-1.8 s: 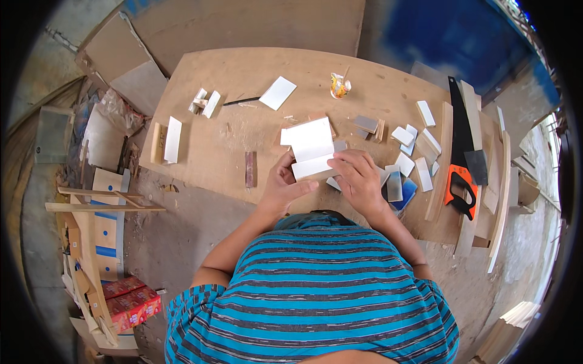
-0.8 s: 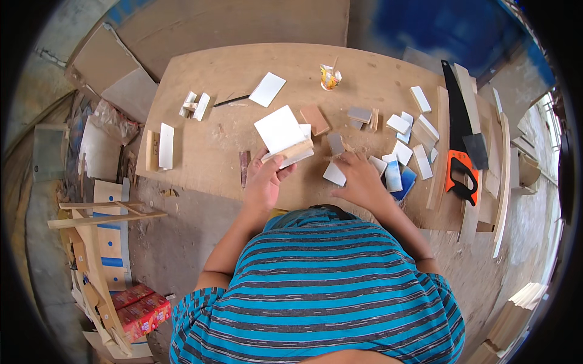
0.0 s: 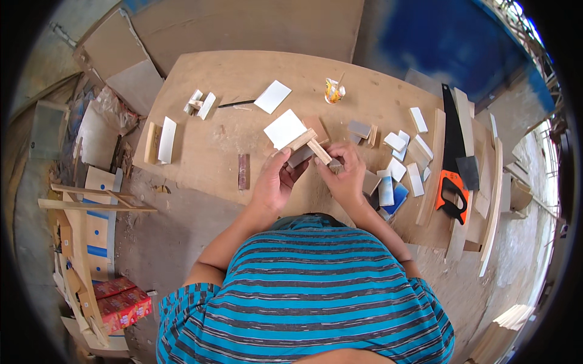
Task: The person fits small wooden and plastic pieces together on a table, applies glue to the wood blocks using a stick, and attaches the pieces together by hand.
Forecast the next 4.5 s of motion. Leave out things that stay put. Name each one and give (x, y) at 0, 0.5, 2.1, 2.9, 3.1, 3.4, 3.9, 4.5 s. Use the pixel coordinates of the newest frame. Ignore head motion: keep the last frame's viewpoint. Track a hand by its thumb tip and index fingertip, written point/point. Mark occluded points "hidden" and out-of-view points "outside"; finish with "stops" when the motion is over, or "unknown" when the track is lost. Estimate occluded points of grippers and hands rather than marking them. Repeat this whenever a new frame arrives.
large white rectangular panel: (285, 129) (285, 125) (303, 166) (293, 151) (297, 154) (301, 151) (302, 157) (298, 168)
white-faced wood block: (300, 147) (303, 148) (281, 152) (301, 168) (304, 173) (306, 174) (308, 180) (302, 183)
small white and blue plywood square: (320, 152) (335, 160) (330, 163) (324, 177) hidden hidden hidden hidden
left hand: (284, 149)/(294, 143) (298, 158)/(292, 140) (304, 187)/(287, 150) (293, 179)/(293, 161) (295, 184)/(294, 166) (302, 187)/(297, 162) (292, 174)/(298, 168) (284, 180)/(293, 178)
right hand: (320, 160)/(331, 155) (329, 163)/(339, 155) (326, 169)/(339, 160) (325, 186)/(331, 167) (326, 177)/(326, 154) (326, 182)/(318, 169) (325, 184)/(318, 172) (318, 192)/(318, 166)

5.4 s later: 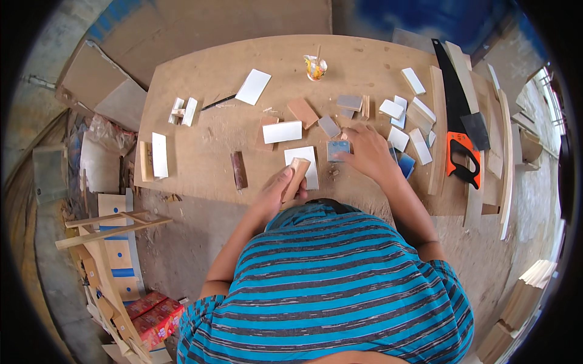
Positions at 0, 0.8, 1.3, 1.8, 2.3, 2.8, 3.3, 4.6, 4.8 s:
white-faced wood block: (295, 178) (301, 171) (307, 173) (308, 187) (306, 190) (305, 191) (294, 156) (266, 159) (267, 164)
small white and blue plywood square: (338, 151) (324, 169) (330, 177) (331, 187) (331, 188) (331, 190) (317, 158) (279, 165) (282, 176)
left hand: (291, 170)/(307, 176) (294, 175)/(303, 151) (310, 192)/(310, 154) (314, 212)/(313, 165) (313, 215)/(311, 166) (315, 213)/(311, 164) (306, 179)/(299, 137) (287, 181)/(268, 148) (288, 193)/(269, 154)
right hand: (339, 159)/(343, 137) (338, 180)/(338, 176) (341, 192)/(344, 194) (342, 201)/(345, 203) (339, 203)/(343, 204) (339, 207)/(341, 208) (332, 171)/(330, 171) (319, 152)/(310, 134) (319, 164)/(312, 147)

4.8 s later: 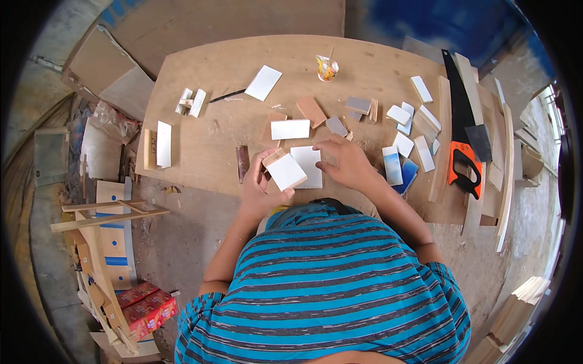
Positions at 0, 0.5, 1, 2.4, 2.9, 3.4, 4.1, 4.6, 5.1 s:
white-faced wood block: (273, 159) (292, 164) (299, 168) (314, 182) (315, 175) (315, 175) (310, 169) (305, 167) (285, 169)
small white and blue plywood square: (287, 172) (306, 178) (311, 179) (334, 186) (336, 180) (335, 178) (365, 141) (369, 140) (372, 137)
left hand: (292, 190)/(275, 150) (305, 196)/(294, 153) (308, 192)/(300, 157) (315, 198)/(315, 164) (316, 190)/(316, 162) (317, 191)/(317, 161) (312, 184)/(311, 156) (306, 181)/(305, 154) (289, 178)/(284, 157)
right hand: (324, 163)/(318, 146) (310, 175)/(307, 182) (313, 175)/(306, 177) (328, 181)/(320, 180) (329, 175)/(321, 172) (329, 172)/(323, 168) (361, 142)/(363, 139) (369, 142)/(377, 133) (325, 169)/(327, 146)

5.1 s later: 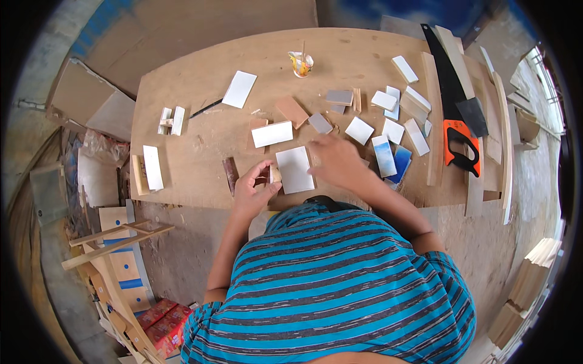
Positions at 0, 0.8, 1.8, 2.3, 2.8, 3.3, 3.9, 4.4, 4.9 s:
large white rectangular panel: (295, 170) (292, 172) (311, 146) (277, 182) (249, 188) (244, 172) (228, 170) (225, 159) (227, 166)
white-faced wood block: (275, 175) (258, 183) (305, 179) (300, 181) stops
white-faced wood block: (272, 134) (272, 134) (272, 134) (267, 137) (293, 149) (281, 153) stops
wood block with brown and white faces: (257, 131) (257, 131) (257, 131) (257, 131) (257, 131) (257, 131) (257, 144) (257, 135) (263, 146)
left hand: (280, 184)/(272, 163) (249, 174)/(256, 159) (308, 191)/(305, 166) (281, 180)/(281, 175) (252, 182)/(255, 174) (245, 175)/(242, 160) (234, 168)/(229, 158) (233, 158)/(230, 149) (242, 162)/(240, 149)
right hand: (316, 169)/(314, 144) (306, 179)/(298, 149) (333, 140)/(332, 128) (293, 142)/(288, 121) (317, 155)/(304, 131) (308, 191)/(299, 170) (266, 131)/(251, 126) (265, 143)/(264, 135) (273, 149)/(268, 148)

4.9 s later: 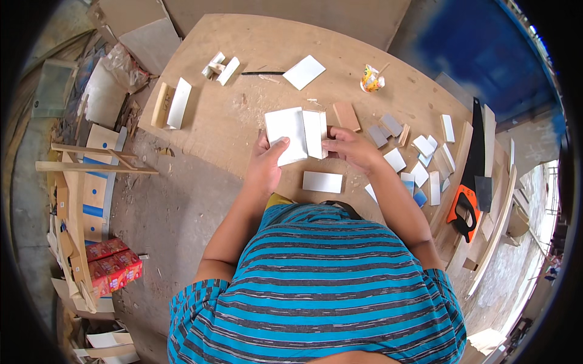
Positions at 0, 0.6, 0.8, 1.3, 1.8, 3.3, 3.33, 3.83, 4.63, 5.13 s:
large white rectangular panel: (286, 136) (289, 144) (283, 140) (281, 125) (294, 146) (294, 146) (294, 146) (296, 145) stops
wood block with brown and white faces: (314, 134) (324, 143) (326, 143) (321, 145) (327, 116) (320, 127) (321, 127) (308, 125) (338, 133) (326, 113)
left hand: (287, 139)/(287, 127) (286, 144)/(287, 132) (280, 141)/(278, 128) (277, 132)/(276, 119) (292, 147)/(295, 136) (297, 165)/(277, 133) (297, 165)/(276, 133) (300, 164)/(281, 129) (300, 160)/(279, 127) (300, 159)/(280, 127)
right hand: (320, 141)/(312, 137) (324, 146)/(319, 142) (326, 148)/(322, 140) (322, 154)/(328, 128) (330, 124)/(329, 104) (328, 126)/(322, 115) (328, 126)/(322, 115) (314, 134)/(314, 119) (345, 131)/(341, 126) (335, 121)/(331, 106)

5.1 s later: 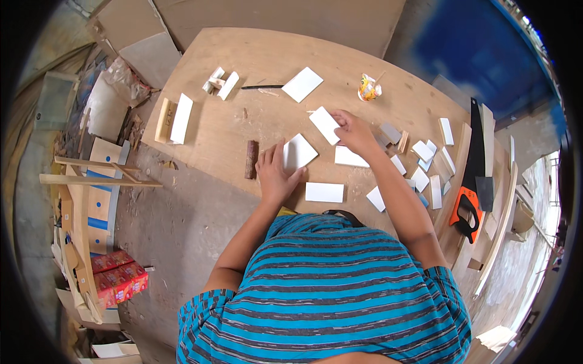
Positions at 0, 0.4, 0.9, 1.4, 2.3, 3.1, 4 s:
large white rectangular panel: (298, 154) (299, 155) (299, 152) (301, 155) (300, 164) (303, 149) (306, 167)
white-faced wood block: (324, 192) (324, 192) (325, 192) (324, 190) (313, 193) (311, 178) (311, 179)
left hand: (302, 171)/(281, 140) (301, 173)/(279, 138) (295, 173)/(280, 138) (292, 181)/(282, 142) (291, 165)/(288, 152) (295, 157)/(295, 146) (302, 191)/(302, 150)
right hand: (335, 132)/(330, 117) (331, 133)/(329, 119) (332, 205)/(333, 182) (334, 202)/(336, 181) (318, 201)/(318, 178) (321, 192)/(327, 163) (320, 192)/(327, 167)

